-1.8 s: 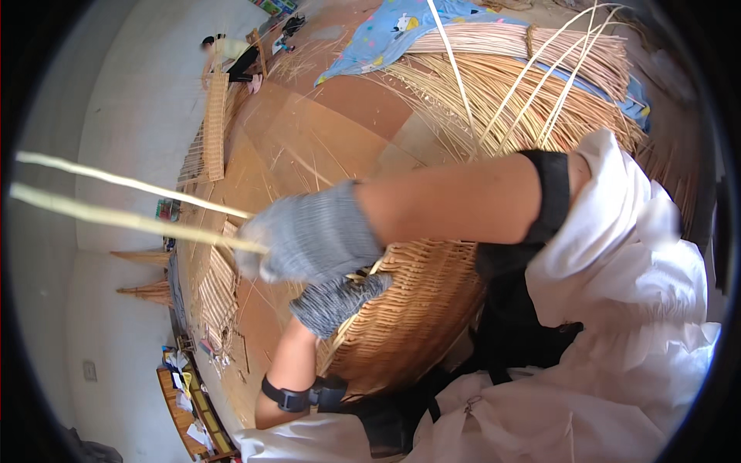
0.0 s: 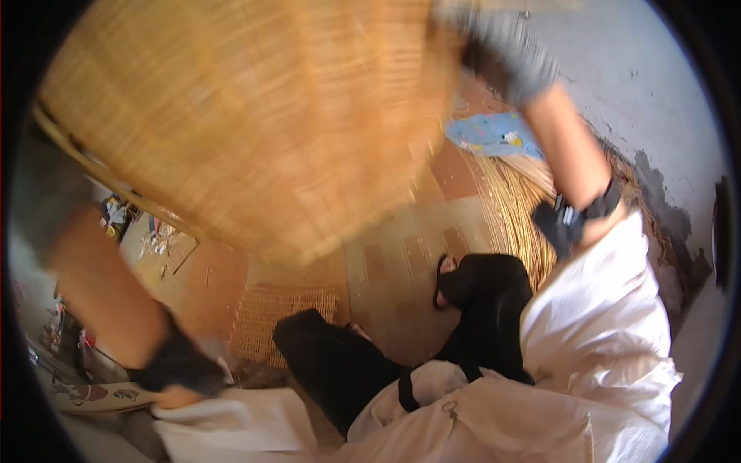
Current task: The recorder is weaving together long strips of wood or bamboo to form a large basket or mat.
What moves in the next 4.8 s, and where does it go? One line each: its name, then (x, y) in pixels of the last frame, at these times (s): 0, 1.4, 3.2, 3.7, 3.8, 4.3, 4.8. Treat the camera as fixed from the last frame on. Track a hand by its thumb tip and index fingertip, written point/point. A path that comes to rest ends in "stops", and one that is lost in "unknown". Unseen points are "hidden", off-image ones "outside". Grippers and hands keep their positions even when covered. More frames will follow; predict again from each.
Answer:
woven wicker panel with long protruding rods: (261, 122) (425, 270) hidden (445, 262) (435, 259) (422, 280) (435, 258)
short pale wooden stick: hidden hidden hidden (563, 208) (490, 169) (379, 207) (418, 175)
right hand: (442, 9)/(426, 16) (421, 246)/(439, 235) (517, 356)/(516, 355) (562, 221)/(572, 185) (486, 184)/(501, 109) (376, 217)/(373, 210) (387, 169)/(388, 172)

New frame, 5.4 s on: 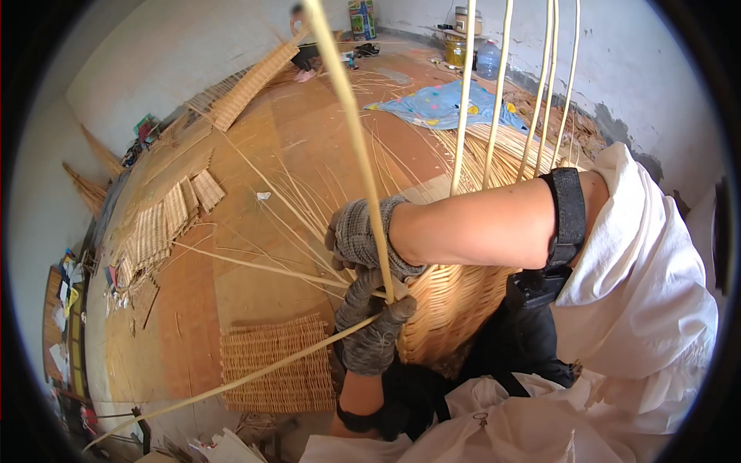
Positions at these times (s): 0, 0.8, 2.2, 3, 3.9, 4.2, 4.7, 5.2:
woven wicker panel with long protruding rods: (452, 303) (477, 282) (480, 270) (451, 281) (444, 281) (441, 271) (441, 277) (461, 267)
short pale wooden stick: (403, 209) (354, 213) stops
left hand: (413, 302)/(388, 274) (393, 295)/(389, 272) (391, 246)/(375, 250) (390, 249)/(386, 246) (401, 268)/(377, 232) (404, 269)/(379, 227) (411, 253)/(406, 239) (423, 251)/(402, 251)
right hand: (337, 245)/(334, 250) (416, 199)/(383, 197) (428, 235)/(456, 210) (355, 206)/(352, 200) (312, 61)/(302, 68) (426, 167)/(410, 169) (501, 211)/(479, 219) (511, 264)/(504, 247)

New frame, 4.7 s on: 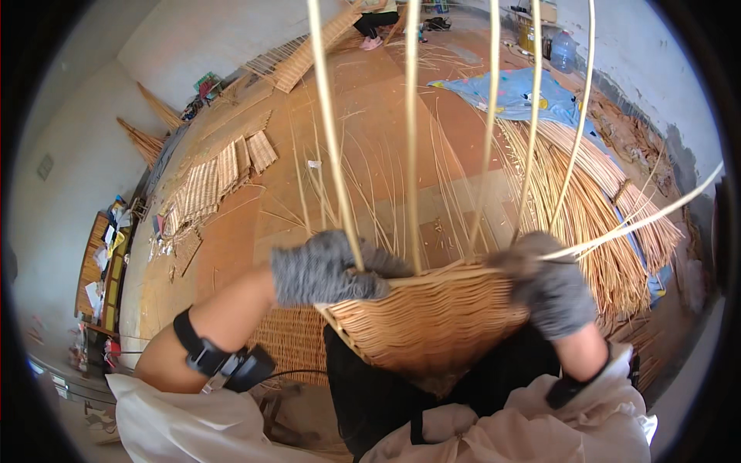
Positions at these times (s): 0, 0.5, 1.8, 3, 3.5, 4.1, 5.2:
woven wicker panel with long protruding rods: (423, 318) (455, 310) (434, 306) (442, 313) (421, 316) (429, 321) (437, 312)
left hand: (395, 289)/(405, 265) (416, 284)/(398, 277) (408, 283)/(410, 238) (451, 260)/(437, 247) (423, 261)/(438, 210) (435, 268)/(454, 224) (474, 243)/(444, 236)
right hand: (514, 265)/(492, 262) (515, 318)/(515, 298) (381, 127)/(367, 123) (552, 321)/(535, 303) (464, 234)/(464, 225) (389, 164)/(398, 155) (547, 282)/(539, 265)

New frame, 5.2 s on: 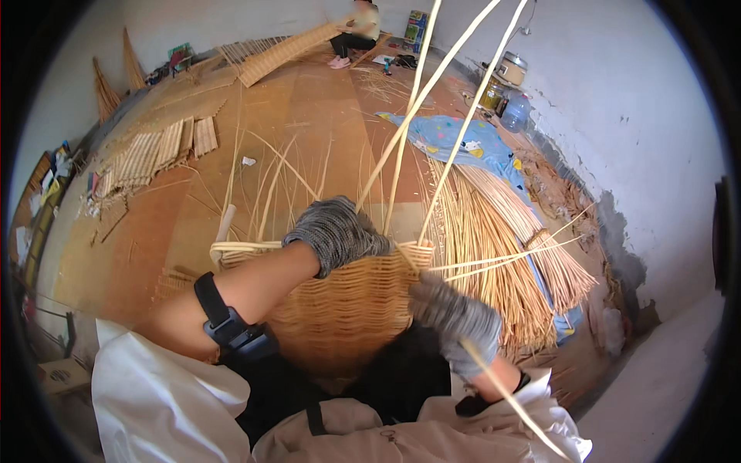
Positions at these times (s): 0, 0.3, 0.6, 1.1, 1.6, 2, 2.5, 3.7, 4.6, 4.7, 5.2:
woven wicker panel with long protruding rods: (336, 301) (351, 306) (333, 305) (339, 297) (357, 293) (367, 298) (369, 300) (345, 296) (272, 266) (290, 265) (315, 327)
left hand: (377, 244)/(352, 236) (389, 239)/(364, 211) (371, 254)/(383, 220) (374, 256)/(389, 222) (395, 250)/(389, 243) (396, 243)/(384, 240) (393, 254)/(385, 249) (411, 261)/(404, 245) (78, 250)/(105, 227) (122, 263)/(136, 247) (178, 307)/(190, 300)
right hand: (442, 286)/(435, 270) (423, 178)/(424, 173) (394, 222)/(401, 217) (352, 147)/(360, 158) (453, 239)/(439, 227) (440, 229)/(427, 224) (415, 206)/(410, 213) (480, 241)/(470, 225) (434, 207)/(462, 193) (420, 214)/(448, 195) (361, 295)/(390, 290)

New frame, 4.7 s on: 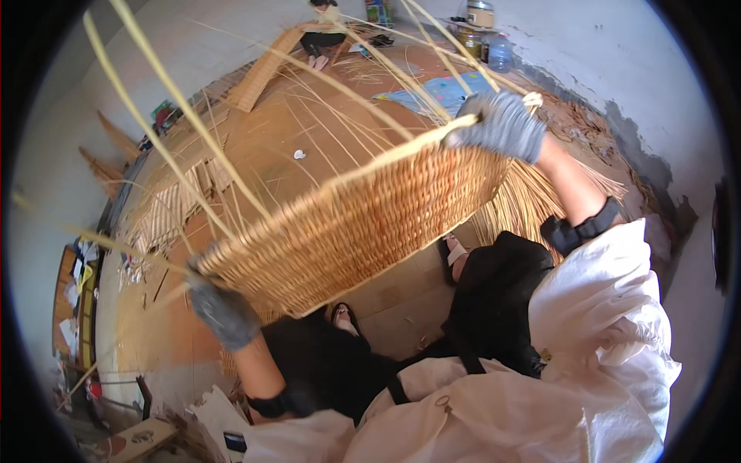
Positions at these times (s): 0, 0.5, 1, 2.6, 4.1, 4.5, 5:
woven wicker panel with long protruding rods: (359, 220) (388, 290) (370, 290) (410, 277) (397, 296) (396, 297) (397, 274)
short pale wooden stick: hidden hidden hidden hidden (323, 253) (329, 258) (318, 275)
left hand: (201, 273)/(208, 260) (255, 315)/(263, 306) (259, 274)/(261, 272) (293, 307)/(304, 298) (354, 295)/(334, 274) (355, 297)/(350, 277) (342, 300)/(345, 284)
right hand: (448, 149)/(464, 131) (420, 246)/(443, 237) (564, 283)/(565, 286) unknown

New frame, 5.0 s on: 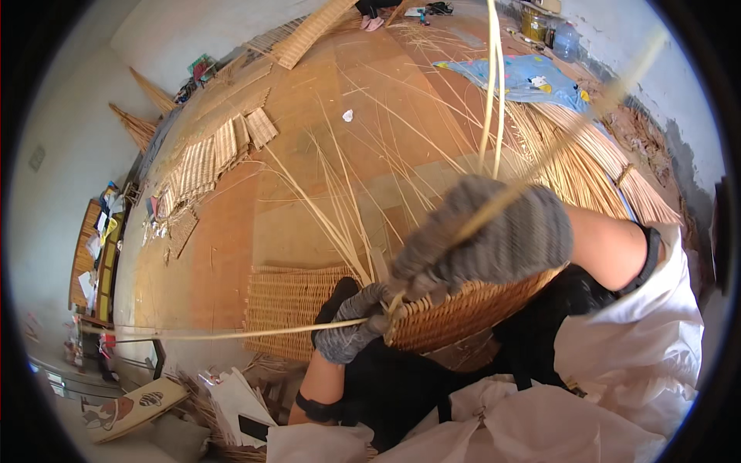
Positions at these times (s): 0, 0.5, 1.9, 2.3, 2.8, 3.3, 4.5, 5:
woven wicker panel with long protruding rods: (463, 310) (492, 289) (461, 321) (463, 320) (463, 316) (459, 313) (480, 303) (466, 314)
left hand: (390, 317)/(394, 295) (396, 316)/(390, 311) (404, 317)/(389, 319) (415, 326)/(403, 307) (410, 326)/(403, 289) (399, 330)/(390, 293) (412, 331)/(397, 309) (400, 344)/(401, 304)
right hand: (426, 290)/(398, 283) (465, 302)/(452, 294) (410, 261)/(405, 248) (395, 285)/(389, 276) (377, 217)/(382, 221) (430, 261)/(418, 253) (465, 356)/(455, 346) (396, 304)/(399, 301)

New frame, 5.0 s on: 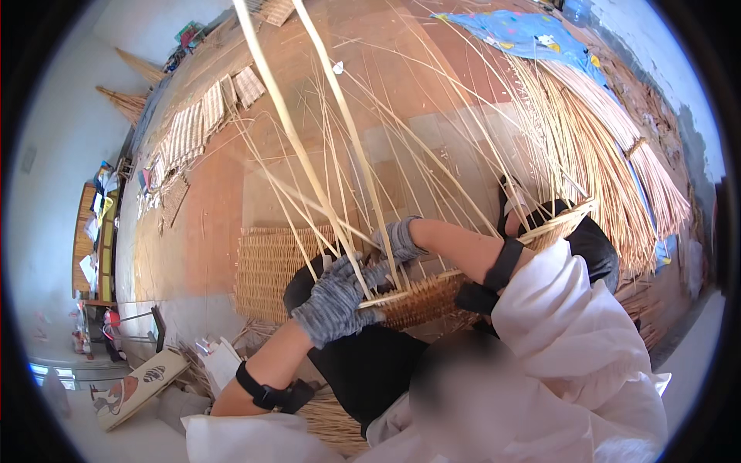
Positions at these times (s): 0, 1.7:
woven wicker panel with long protruding rods: (457, 284) (473, 280)
left hand: (381, 314)/(383, 270) (425, 289)/(417, 276)
right hand: (381, 267)/(385, 264) (496, 273)/(480, 269)

